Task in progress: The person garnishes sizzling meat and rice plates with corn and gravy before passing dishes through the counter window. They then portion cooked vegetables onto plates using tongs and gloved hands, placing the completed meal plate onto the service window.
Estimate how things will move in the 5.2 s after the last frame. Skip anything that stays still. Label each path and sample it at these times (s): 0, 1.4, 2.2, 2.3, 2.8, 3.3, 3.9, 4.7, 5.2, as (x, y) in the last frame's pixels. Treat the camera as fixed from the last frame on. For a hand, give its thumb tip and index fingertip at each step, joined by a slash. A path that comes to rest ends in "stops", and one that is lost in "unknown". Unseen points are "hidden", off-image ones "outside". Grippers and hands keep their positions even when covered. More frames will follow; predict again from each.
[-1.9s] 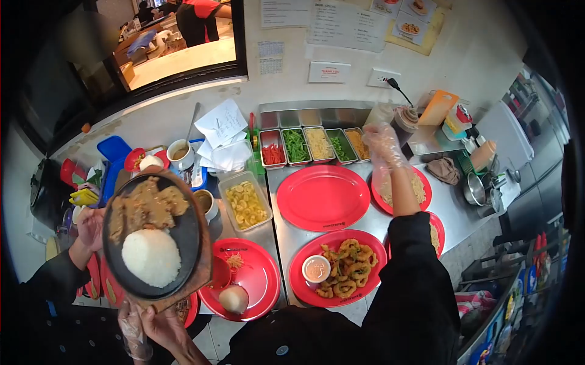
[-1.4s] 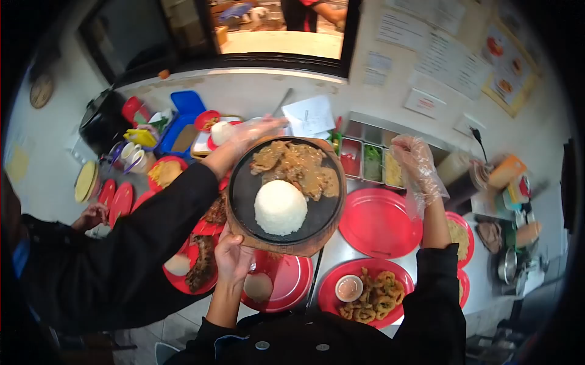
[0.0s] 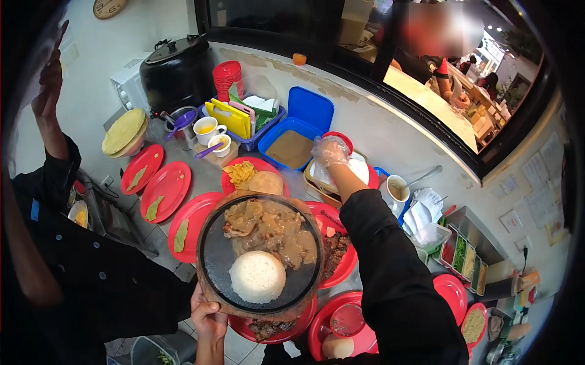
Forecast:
black sizzling platter with meat and rice on a wooden base: (260, 255) (357, 293) (432, 276) (417, 266) (366, 262) (384, 269) (400, 282) (429, 298) (445, 292)
handful of corn and diced vegetables: hidden (323, 306) (410, 272) (392, 264) (330, 264) (352, 266) (372, 277) (411, 287) (431, 279)
handful of mushroom slices: hidden hidden hidden hidden hidden hidden (397, 289) (475, 273) (463, 265)
left hand: (216, 306)/(213, 269) (300, 328)/(305, 285) (386, 320)/(391, 284) (369, 322)/(370, 281) (312, 331)/(307, 288) (330, 329)/(325, 286) (345, 336)/(349, 297) (383, 336)/(387, 299) (403, 329)/(410, 294)
right hand: (314, 146)/(323, 148) (325, 286)/(331, 261) (503, 241)/(501, 235) (480, 243)/(478, 237) (398, 273)/(396, 267) (396, 284)/(396, 283) (400, 300)/(395, 296) (479, 281)/(479, 267) (499, 278)/(498, 269)

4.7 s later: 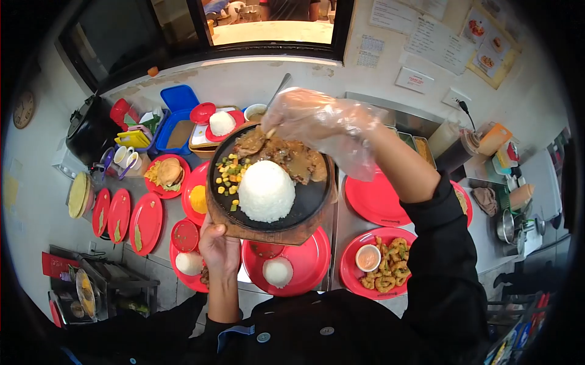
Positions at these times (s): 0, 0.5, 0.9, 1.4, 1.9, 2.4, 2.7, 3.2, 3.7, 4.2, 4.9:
black sizzling platter with meat and rice on a wooden base: (271, 181) (289, 169) (327, 151) (351, 144) (357, 132) (342, 118) (307, 71) (288, 43) (304, 17) hidden hidden
handful of corn and diced vegetables: (229, 176) (245, 161) (287, 139) (316, 133) (324, 117) (307, 104) (273, 68) (263, 43) hidden hidden hidden
handful of mushroom slices: (270, 131) (291, 135) (331, 122) (355, 116) (348, 95) (333, 81) hidden hidden hidden hidden hidden
left hand: (219, 226)/(220, 196) (234, 214)/(238, 183) (272, 189)/(274, 162) (302, 174)/(304, 150) (310, 156)/(312, 132) (290, 142)/(294, 120) (264, 93)/(269, 84) (264, 54)/(264, 49) (299, 23)/(295, 20) (171, 92)/(180, 73) (226, 131)/(229, 134)
right hand: (282, 135)/(278, 124) (320, 120)/(315, 113) (436, 125)/(436, 123) (427, 156)/(427, 152) (378, 108)/(376, 106) (378, 81)/(369, 78) (512, 159)/(504, 148) (409, 329)/(408, 333) (400, 330)/(400, 332) (399, 326)/(401, 327) (387, 321)/(389, 322)

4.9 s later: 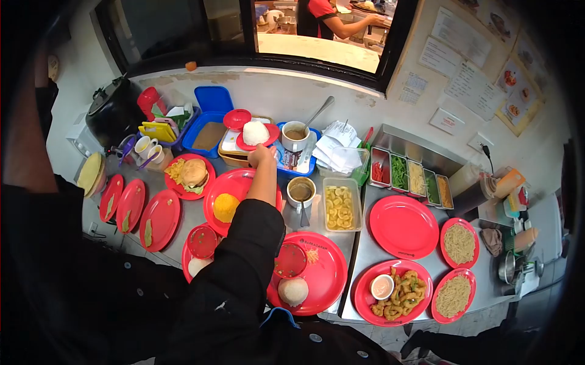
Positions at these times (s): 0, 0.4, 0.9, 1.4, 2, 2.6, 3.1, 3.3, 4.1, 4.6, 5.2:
small red plate with a mound of rice: (257, 136) (256, 115) (318, 60) (382, 72) hidden hidden hidden hidden hidden hidden hidden
left hand: (261, 142)/(263, 146) (250, 124)/(246, 133) (311, 61)/(309, 63) (376, 128)/(376, 122) (337, 348)/(339, 331) (359, 353)/(368, 345) (420, 357)/(425, 348) (427, 355)/(430, 345) (393, 334)/(384, 334) (374, 343)/(366, 335) (290, 337)/(286, 334)
right hand: (384, 347)/(385, 348) (379, 337)/(380, 338) (377, 331)/(378, 332) (371, 351)/(372, 350) outside (383, 359)/(384, 359) (410, 348)/(409, 348) (414, 336)/(413, 336) (397, 345)/(399, 340) (402, 336)/(405, 333) (390, 332)/(389, 331)

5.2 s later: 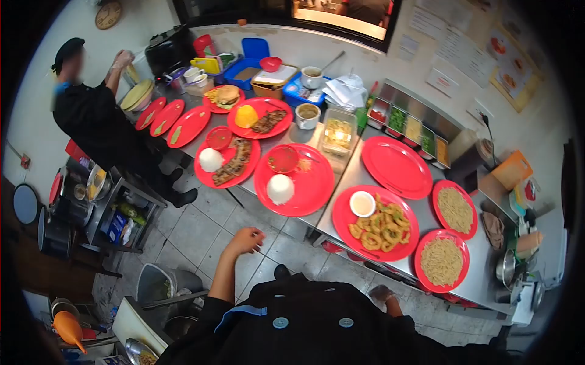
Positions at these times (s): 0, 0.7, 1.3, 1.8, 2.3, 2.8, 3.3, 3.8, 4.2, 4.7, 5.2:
metal tongs: hidden hidden hidden hidden (103, 364) outside outside outside outside outside outside
left hand: (263, 235)/(261, 236) (251, 248)/(251, 253) (222, 300)/(219, 302) outside outside outside outside outside outside outside (326, 347)/(358, 335)
right hand: (370, 297)/(369, 296) (239, 177)/(240, 171) (165, 266)/(169, 264) (166, 318)/(172, 313) (147, 353)/(145, 348) outside outside outside/(112, 364) outside outside outside

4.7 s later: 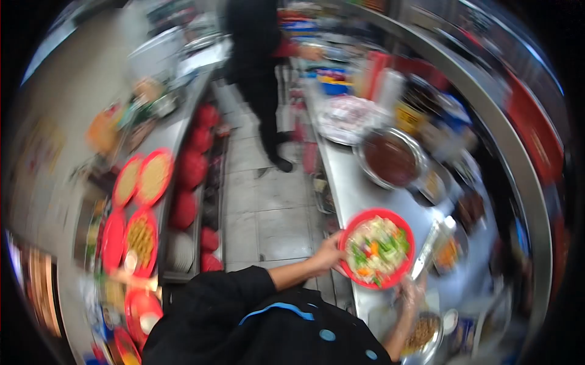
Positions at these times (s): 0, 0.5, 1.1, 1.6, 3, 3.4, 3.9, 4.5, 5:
red bowl of cooked mixed vegetables: (377, 248) (176, 221) (96, 240) (95, 253) (100, 267) (101, 266) (100, 268) (102, 276) (96, 260)
metal tongs: (431, 251) (233, 175) (94, 198) (87, 221) (93, 225) (87, 227) (89, 233) (92, 226) (81, 228)
left hand: (349, 256)/(352, 232) (169, 255)/(161, 234) (95, 261)/(88, 263) (93, 260)/(88, 268) (99, 272)/(93, 280) (100, 272)/(94, 280) (99, 273)/(94, 281) (101, 280)/(98, 287) (95, 266)/(91, 273)
right hand: (405, 276)/(415, 264) (236, 210)/(242, 192) (100, 213)/(102, 213) (93, 226)/(96, 226) (96, 215)/(96, 210) (90, 218)/(87, 213) (92, 222)/(93, 221) (96, 220)/(97, 214) (84, 216)/(85, 211)

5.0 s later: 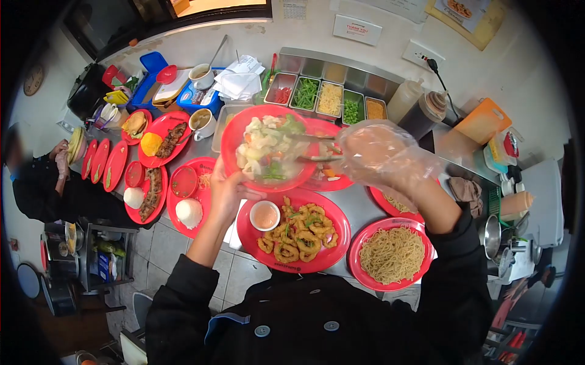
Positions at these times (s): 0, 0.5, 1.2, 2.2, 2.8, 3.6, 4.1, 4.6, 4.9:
red bowl of cooked mixed vegetables: (270, 149) (262, 144) (253, 138) (270, 138) (251, 128) (260, 140) (250, 143) (236, 142) (232, 145)
metal tongs: (318, 148) (319, 142) (346, 146) (353, 151) (335, 133) (317, 130) (349, 148) (328, 150) (322, 137)
left hand: (245, 176)/(237, 148) (244, 169)/(234, 143) (231, 165)/(219, 138) (248, 160)/(240, 135) (223, 158)/(219, 136) (236, 171)/(228, 145) (229, 171)/(220, 148) (213, 174)/(207, 152) (209, 178)/(200, 154)
right hand: (346, 164)/(359, 156) (343, 157)/(354, 154) (360, 160)/(373, 157) (361, 159)/(374, 157) (362, 146)/(361, 145) (348, 137)/(356, 131) (363, 160)/(376, 157) (354, 157)/(357, 155) (339, 132)/(341, 132)

